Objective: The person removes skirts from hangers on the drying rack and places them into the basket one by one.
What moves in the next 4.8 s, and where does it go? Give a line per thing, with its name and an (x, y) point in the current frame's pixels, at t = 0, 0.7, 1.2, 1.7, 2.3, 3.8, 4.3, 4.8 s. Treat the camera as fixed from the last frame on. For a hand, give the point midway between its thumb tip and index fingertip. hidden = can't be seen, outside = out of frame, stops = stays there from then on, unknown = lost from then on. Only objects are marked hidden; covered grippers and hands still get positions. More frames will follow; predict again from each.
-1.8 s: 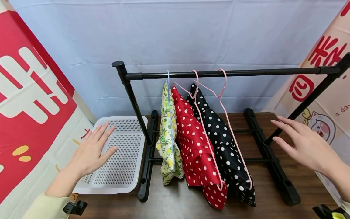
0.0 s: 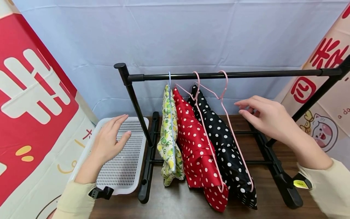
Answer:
left hand: (134, 124) (143, 124) (149, 125) (153, 128) (153, 131) (157, 138) (159, 140) (162, 142)
right hand: (242, 109) (226, 102) (213, 100) (197, 101) (184, 103) (172, 99) stops

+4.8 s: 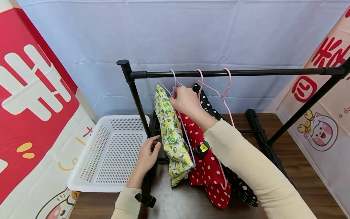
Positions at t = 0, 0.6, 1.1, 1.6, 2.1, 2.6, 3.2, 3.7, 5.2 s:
lemon-print skirt: (173, 136) (173, 136) (173, 135) (174, 135) (173, 133) (174, 134) (173, 136) (171, 136) (155, 129)
light blue wire hanger: (179, 113) (180, 113) (182, 110) (184, 110) (186, 110) (189, 110) (191, 112) stops
left hand: (164, 140) (165, 140) (165, 138) (165, 135) (165, 134) (163, 134) (155, 135) (150, 134) (126, 128)
right hand: (177, 98) (178, 97) (180, 96) (178, 93) (178, 90) (180, 90) (186, 95) stops

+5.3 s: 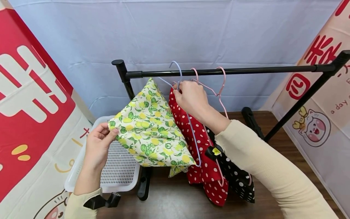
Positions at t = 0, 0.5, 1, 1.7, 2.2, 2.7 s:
lemon-print skirt: (151, 129) (149, 128) (143, 127) (142, 125) stops
light blue wire hanger: (186, 113) (189, 113) (189, 113) (194, 113) (195, 106) (196, 104)
left hand: (121, 128) (113, 127) (99, 125) (84, 123) (83, 120) (81, 118)
right hand: (181, 94) (181, 90) (182, 92) (186, 94) (188, 90) (188, 89)

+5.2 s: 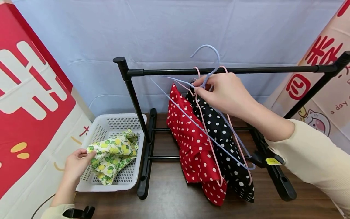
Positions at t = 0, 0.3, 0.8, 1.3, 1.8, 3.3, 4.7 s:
lemon-print skirt: (114, 154) (117, 156) (121, 154) stops
light blue wire hanger: (203, 106) (210, 106) (222, 106) (228, 104) (238, 102) (278, 110) (284, 122)
left hand: (97, 152) (104, 159) (114, 166) (115, 167) (112, 162) (126, 148) (129, 144)
right hand: (200, 90) (207, 90) (216, 91) (228, 95) (241, 99) (285, 111) (293, 130)

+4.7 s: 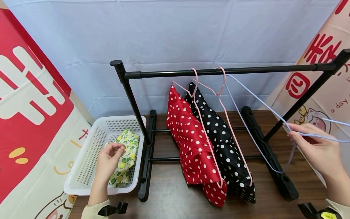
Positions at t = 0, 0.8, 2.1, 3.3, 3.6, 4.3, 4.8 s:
light blue wire hanger: (283, 122) (277, 121) (255, 111) (248, 100) (246, 100) (244, 101) (243, 102)
left hand: (128, 146) (135, 145) (151, 143) (160, 140) stops
right hand: (293, 129) (285, 125) (259, 106) (252, 91) (249, 92) (247, 94) (245, 93)

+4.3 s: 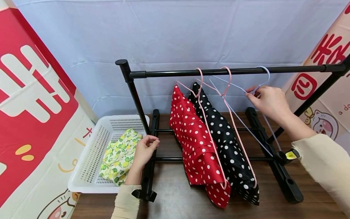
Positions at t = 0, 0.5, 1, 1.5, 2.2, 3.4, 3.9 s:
left hand: (163, 140) (162, 140) (162, 141) (161, 140) (155, 138) (158, 137) (163, 138)
right hand: (252, 95) (251, 94) (249, 94) (257, 94) (258, 98) (224, 97) (213, 99)

